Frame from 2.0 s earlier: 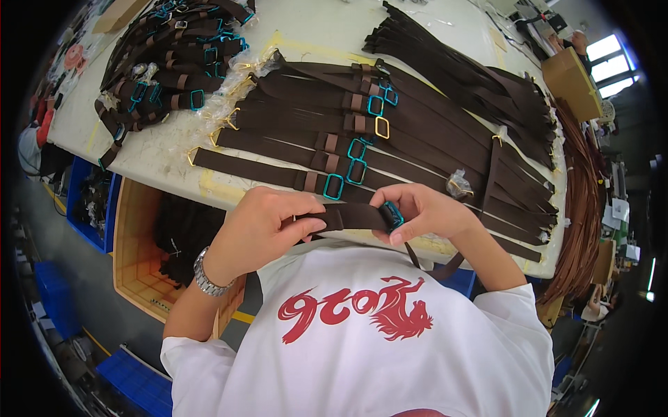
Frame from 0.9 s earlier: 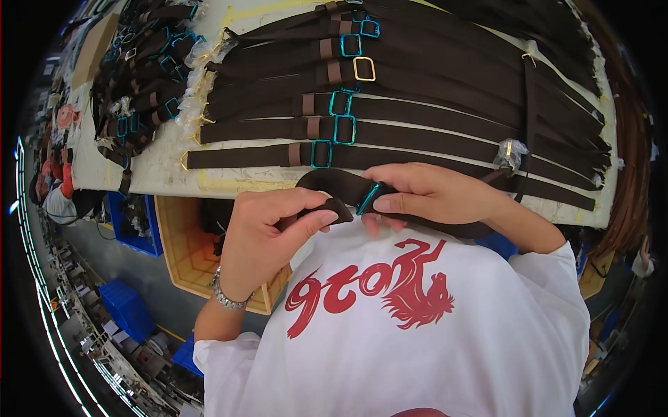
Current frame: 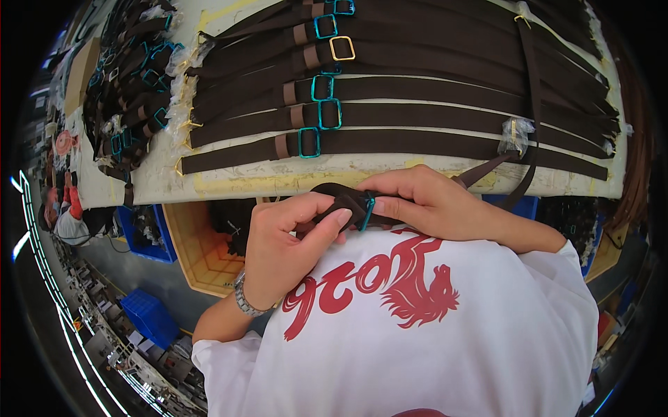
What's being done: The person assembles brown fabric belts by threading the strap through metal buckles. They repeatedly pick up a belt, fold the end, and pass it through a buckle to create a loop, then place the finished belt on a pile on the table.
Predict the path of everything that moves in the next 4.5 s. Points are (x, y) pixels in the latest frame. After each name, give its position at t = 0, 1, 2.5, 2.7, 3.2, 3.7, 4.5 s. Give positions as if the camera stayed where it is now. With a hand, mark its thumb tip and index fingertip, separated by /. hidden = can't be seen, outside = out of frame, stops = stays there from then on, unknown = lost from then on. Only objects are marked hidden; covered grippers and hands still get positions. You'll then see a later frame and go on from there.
brown belt with teal buckle: (366, 211) (370, 191) (362, 217) (365, 225) (361, 215) (358, 238) (359, 212)
left hand: (341, 215)/(340, 213) (355, 194)/(353, 219) (347, 231)/(348, 238) (355, 228)/(356, 237) (351, 230)/(359, 223) (352, 235)/(350, 215) (375, 186)/(377, 179)
right hand: (373, 207)/(357, 202) (369, 222)/(359, 163) (373, 250)/(359, 202) (378, 254)/(357, 207) (371, 249)/(353, 198) (363, 275)/(349, 232) (425, 130)/(425, 99)

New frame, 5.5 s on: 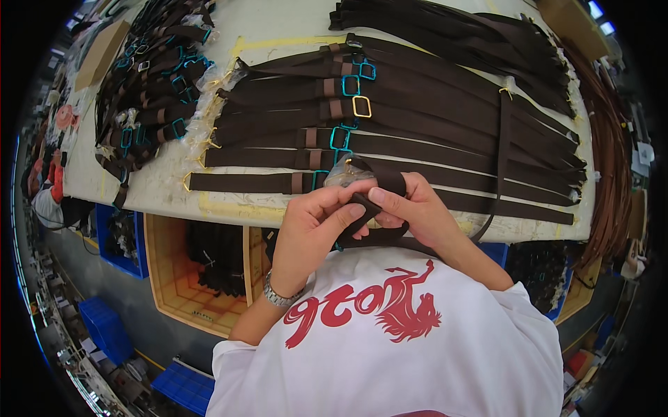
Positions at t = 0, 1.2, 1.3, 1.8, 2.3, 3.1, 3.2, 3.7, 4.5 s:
brown belt with teal buckle: (367, 214) (389, 211) (389, 212) (383, 213) (363, 244) (362, 238) (359, 245) (363, 275) (384, 285)
left hand: (361, 205)/(368, 203) (383, 210)/(384, 209) (384, 201)/(386, 198) (372, 198)/(364, 198) (333, 206)/(339, 180) (298, 223)/(308, 242) (302, 237)/(312, 243) (309, 259)/(303, 254) (344, 305)/(347, 279)
right hand: (371, 195)/(351, 194) (399, 171)/(370, 168) (397, 169)/(368, 165) (381, 175)/(352, 173) (353, 191)/(331, 203) (357, 256)/(366, 234) (352, 264)/(356, 247) (368, 276)/(369, 273) (389, 280)/(367, 257)

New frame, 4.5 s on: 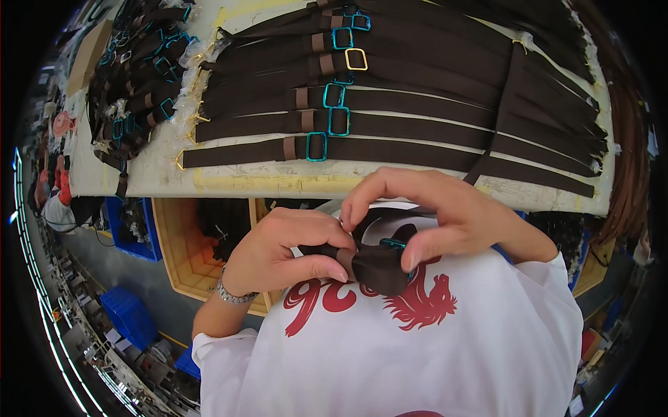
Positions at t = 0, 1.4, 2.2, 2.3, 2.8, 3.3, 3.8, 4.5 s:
brown belt with teal buckle: (386, 261) (348, 248) (407, 248) (399, 248) (394, 257) (395, 257) (371, 258) (320, 136)
left hand: (343, 282)/(346, 252) (342, 269)/(338, 229) (350, 268)/(360, 229) (356, 273)/(369, 228) (382, 279)/(386, 238) (346, 273)/(343, 241) (349, 280)/(342, 250) (192, 123)/(177, 136)
right hand: (389, 257)/(366, 229) (418, 253)/(440, 265) (440, 244)/(437, 229) (416, 250)/(405, 234) (402, 256)/(412, 264) (444, 262)/(448, 251) (385, 272)/(387, 256) (579, 177)/(582, 175)

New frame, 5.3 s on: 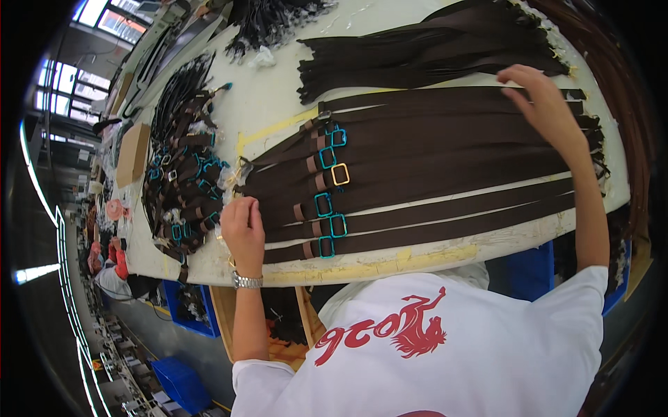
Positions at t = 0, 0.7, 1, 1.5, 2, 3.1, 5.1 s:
long brown fabric strap: hidden (469, 89) (464, 83) (448, 220) (462, 222) (441, 221) (430, 244)
short brown strap with teal buckle: hidden hidden hidden hidden (211, 169) (329, 231) (345, 268)
left hand: (256, 205)/(254, 204) (358, 234)/(356, 232) (350, 254)/(347, 243) (331, 250)/(329, 231) (220, 177)/(211, 163) (320, 229)/(316, 210) (355, 289)/(338, 250)
right hand: (511, 90)/(505, 76) (353, 107)/(355, 94) (341, 85)/(339, 77) (346, 267)/(339, 250) (364, 247)/(353, 272) (344, 233)/(344, 232) (363, 263)/(365, 296)

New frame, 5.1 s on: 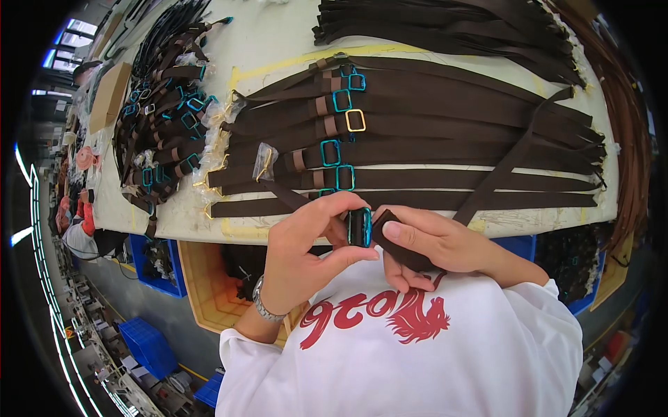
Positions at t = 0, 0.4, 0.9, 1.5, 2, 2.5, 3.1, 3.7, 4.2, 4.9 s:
long brown fabric strap: (468, 212) (454, 212) (452, 220) (447, 220) (451, 221) (456, 219) (455, 173) (438, 189) (434, 202) (437, 216)
short brown strap with teal buckle: (360, 227) (369, 241) (365, 270) (367, 263) (372, 268) (369, 252) (380, 205) (364, 218) (351, 258) (351, 264)
left hand: (367, 254)/(356, 204) (366, 263)/(367, 219) (365, 289)/(371, 250) (363, 284)/(365, 246) (371, 291)/(371, 250) (367, 277)/(369, 235) (356, 224)/(342, 213) (282, 254)/(299, 226) (332, 260)/(314, 247) (323, 273)/(322, 261)
right hand: (389, 224)/(384, 263) (384, 239)/(390, 274) (378, 270)/(386, 290) (377, 260)/(381, 279) (383, 266)/(390, 285) (377, 256)/(372, 251) (376, 218)/(365, 193) (376, 238)/(363, 213) (365, 272)/(349, 247) (360, 267)/(347, 258)

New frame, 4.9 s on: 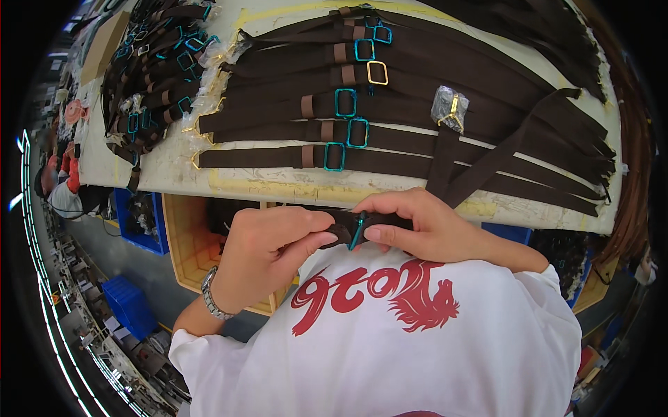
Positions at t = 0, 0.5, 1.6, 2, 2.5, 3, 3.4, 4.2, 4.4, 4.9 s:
short brown strap with teal buckle: (357, 231) (361, 239) (370, 223) (369, 253) (364, 241) (365, 236) (376, 238) (371, 245) stops
left hand: (324, 239)/(325, 225) (340, 235)/(342, 239) (354, 224)/(360, 234) (355, 256)/(353, 260) (354, 246)/(353, 253) (351, 243)/(348, 239) (366, 242)/(365, 245) (359, 243)/(355, 251) (362, 249)/(359, 251) (363, 240)/(362, 248)
right hand: (368, 236)/(352, 224) (374, 240)/(358, 230) (378, 250)/(373, 204) (383, 276)/(362, 235) (377, 265)/(362, 221) (376, 262)/(361, 218) (386, 267)/(369, 221) stops

